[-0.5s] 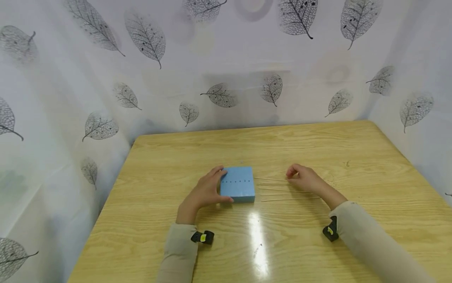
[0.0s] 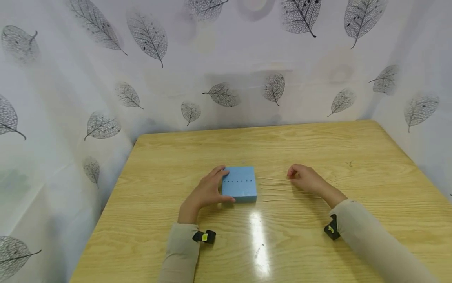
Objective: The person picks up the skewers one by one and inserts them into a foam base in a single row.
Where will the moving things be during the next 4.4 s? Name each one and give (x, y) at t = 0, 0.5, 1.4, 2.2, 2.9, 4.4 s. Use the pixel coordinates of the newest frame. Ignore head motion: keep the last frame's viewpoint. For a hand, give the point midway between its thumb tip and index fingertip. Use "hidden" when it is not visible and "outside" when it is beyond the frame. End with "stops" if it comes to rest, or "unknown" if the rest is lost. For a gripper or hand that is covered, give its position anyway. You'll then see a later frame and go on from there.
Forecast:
thin wooden skewer: (290, 181) (290, 181) (290, 159) (270, 139) (241, 148) (224, 161)
right hand: (290, 179) (291, 180) (291, 161) (267, 149) (238, 159) (222, 171)

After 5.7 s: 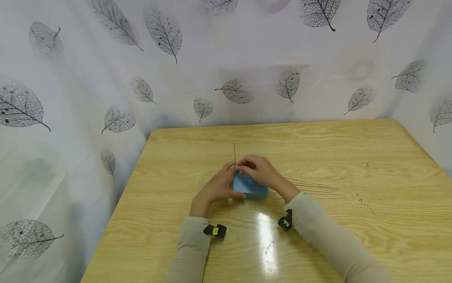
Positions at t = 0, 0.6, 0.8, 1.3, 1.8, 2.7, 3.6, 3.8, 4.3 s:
thin wooden skewer: (307, 182) (307, 182) (307, 182) (307, 182) (307, 182) (307, 181) (306, 164) (303, 158) (291, 148)
right hand: (238, 168) (263, 162) (271, 161) (293, 164) (305, 171) (306, 180) (308, 165) (305, 159) (290, 150)

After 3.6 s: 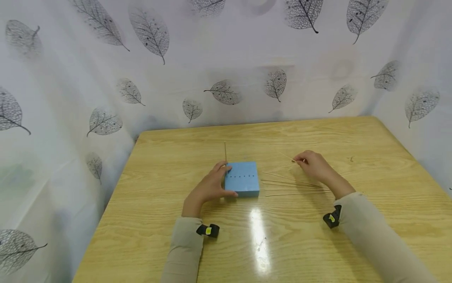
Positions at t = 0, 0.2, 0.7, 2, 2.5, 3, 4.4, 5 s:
thin wooden skewer: (295, 161) (292, 155) (280, 146) (240, 149) (234, 151) (232, 154) (230, 159) (230, 159)
right hand: (296, 162) (293, 157) (279, 148) (237, 154) (230, 157) (229, 160) (236, 160) (272, 153)

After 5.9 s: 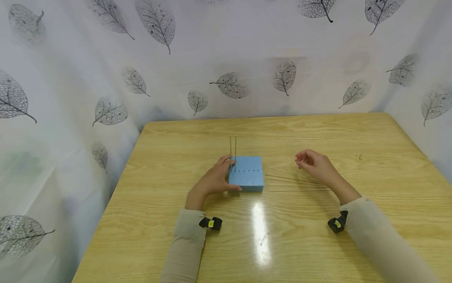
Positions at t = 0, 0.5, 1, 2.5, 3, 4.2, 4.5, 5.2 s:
thin wooden skewer: (299, 175) (299, 175) (298, 175) (286, 148) (278, 140) (244, 147) (243, 148) (241, 152)
right hand: (298, 160) (298, 169) (297, 172) (286, 150) (277, 145) (243, 150) (241, 153) (239, 159)

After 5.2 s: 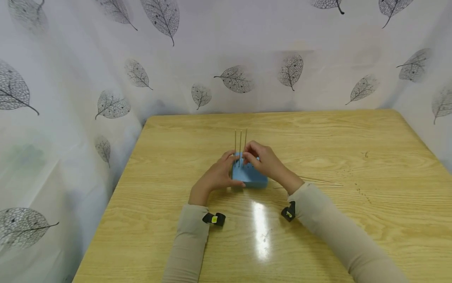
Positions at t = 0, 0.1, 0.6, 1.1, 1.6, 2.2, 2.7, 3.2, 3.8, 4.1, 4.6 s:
thin wooden skewer: (307, 178) (307, 178) (307, 178) (307, 178) (307, 178) (307, 178) (307, 178) (307, 178) (306, 177) (306, 177) (303, 167)
right hand: (243, 155) (243, 155) (248, 153) (270, 152) (288, 154) (302, 158) (306, 162) (304, 169) (304, 175) (303, 175) (305, 168)

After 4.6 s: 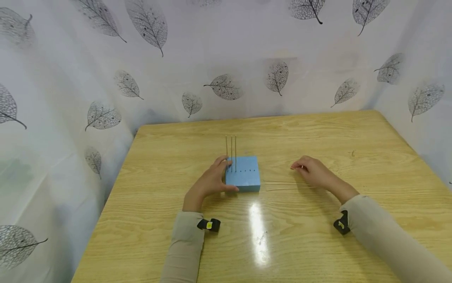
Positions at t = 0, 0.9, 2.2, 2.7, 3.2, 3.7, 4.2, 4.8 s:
thin wooden skewer: (292, 168) (280, 143) (245, 145) (241, 150) (241, 153) stops
right hand: (295, 169) (279, 148) (242, 150) (239, 156) (239, 161) (242, 160) (273, 158) (295, 166)

